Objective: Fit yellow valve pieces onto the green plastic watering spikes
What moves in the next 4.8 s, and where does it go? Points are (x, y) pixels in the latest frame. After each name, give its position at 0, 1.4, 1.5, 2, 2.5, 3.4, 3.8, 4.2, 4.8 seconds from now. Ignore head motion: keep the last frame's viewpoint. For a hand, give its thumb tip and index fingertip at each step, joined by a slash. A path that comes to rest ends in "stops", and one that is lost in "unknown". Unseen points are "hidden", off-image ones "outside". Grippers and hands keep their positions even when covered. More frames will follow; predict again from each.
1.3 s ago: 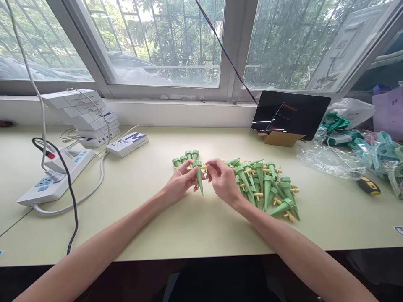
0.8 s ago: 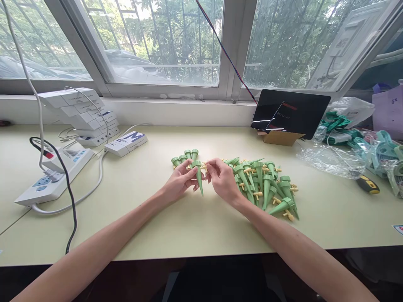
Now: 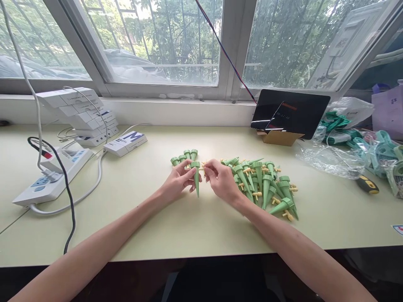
left hand: (197, 169)/(197, 170) (197, 165)/(195, 162) (197, 164)/(194, 162) (198, 164)/(195, 164) (197, 164)/(195, 167) (197, 165)/(195, 168) (199, 168)/(196, 171) (197, 166)/(195, 169) (200, 170)/(198, 171)

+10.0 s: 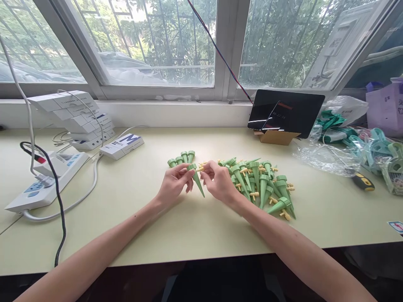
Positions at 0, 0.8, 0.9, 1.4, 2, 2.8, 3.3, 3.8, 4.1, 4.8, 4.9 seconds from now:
green plastic watering spike: (196, 178) (197, 178) (196, 178) (196, 179) (195, 179) (196, 179) (196, 179) (196, 179) (193, 179) (188, 185) (188, 184)
yellow valve piece: (201, 169) (201, 169) (201, 169) (201, 170) (200, 170) (200, 170) (200, 170) (201, 170) (198, 172) (196, 179) (197, 178)
right hand: (202, 174)/(203, 174) (201, 174)/(203, 174) (201, 174)/(203, 174) (201, 174)/(203, 174) (200, 175)/(202, 174) (201, 176)/(203, 175) (200, 176)/(202, 176) (200, 175)/(202, 176) (200, 172)/(201, 177) stops

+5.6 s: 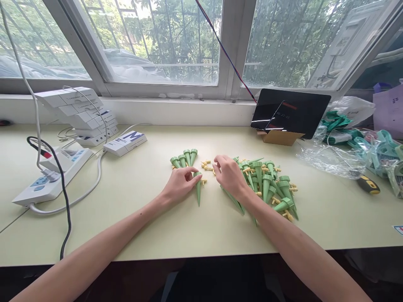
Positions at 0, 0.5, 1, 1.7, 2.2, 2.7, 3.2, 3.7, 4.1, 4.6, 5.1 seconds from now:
green plastic watering spike: (198, 186) (198, 186) (198, 186) (198, 186) (198, 187) (198, 187) (197, 186) (195, 181) (195, 179) stops
yellow valve piece: (204, 182) (204, 182) (204, 182) (204, 182) (204, 182) (204, 182) (203, 182) (200, 175) (201, 171) stops
left hand: (202, 175)/(200, 177) (196, 166)/(193, 173) (196, 165)/(193, 173) (196, 166)/(194, 174) (202, 174)/(198, 174) (201, 177)/(197, 176) (200, 176)/(196, 175) (200, 170)/(193, 171) stops
right hand: (216, 165)/(213, 166) (215, 169)/(212, 168) (214, 170)/(212, 170) (209, 172)/(207, 173) (210, 170)/(204, 174) (210, 172)/(206, 178) (210, 174)/(205, 177) (209, 170)/(206, 175) (209, 166)/(206, 170) (209, 165)/(206, 170) (208, 167)/(205, 173)

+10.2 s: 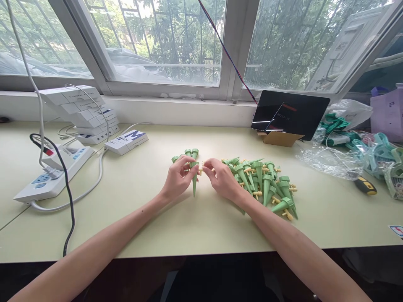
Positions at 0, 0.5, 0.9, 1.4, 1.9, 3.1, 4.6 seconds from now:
left hand: (200, 168)/(198, 166) (200, 167)/(198, 166) (200, 167)/(198, 167) (200, 166)/(197, 166) (201, 167)/(199, 166) (205, 174)/(201, 163) (205, 175)/(202, 165)

